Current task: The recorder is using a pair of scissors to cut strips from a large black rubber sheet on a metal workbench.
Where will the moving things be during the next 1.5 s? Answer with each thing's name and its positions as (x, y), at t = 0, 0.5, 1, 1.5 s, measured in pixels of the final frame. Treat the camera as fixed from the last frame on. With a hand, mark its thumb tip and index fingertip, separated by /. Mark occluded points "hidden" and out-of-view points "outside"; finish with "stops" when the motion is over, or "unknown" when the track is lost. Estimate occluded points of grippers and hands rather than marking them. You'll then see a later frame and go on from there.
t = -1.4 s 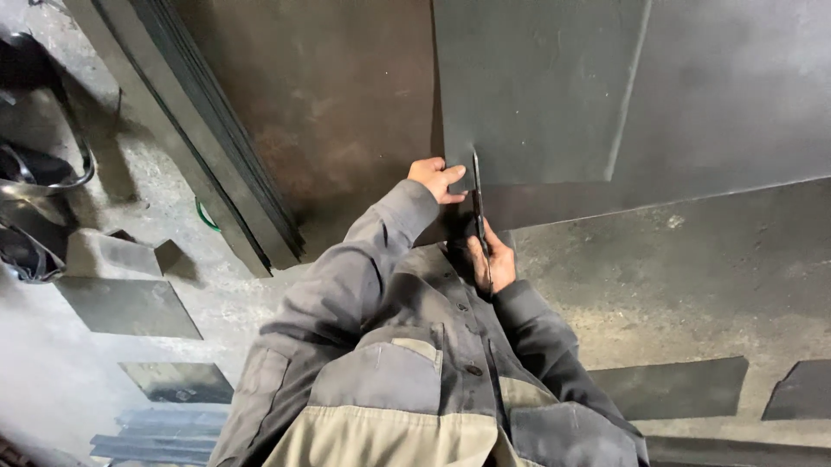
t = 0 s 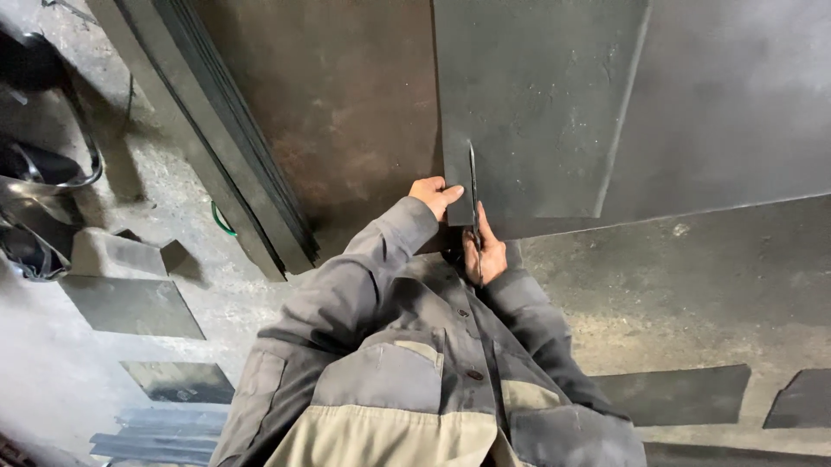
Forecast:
left hand: (460, 189)/(461, 192) (458, 174)/(459, 178) (457, 182)/(458, 184) (451, 166)/(454, 173)
right hand: (469, 237)/(482, 204) (463, 250)/(476, 214) (456, 225)/(470, 189) (454, 233)/(470, 196)

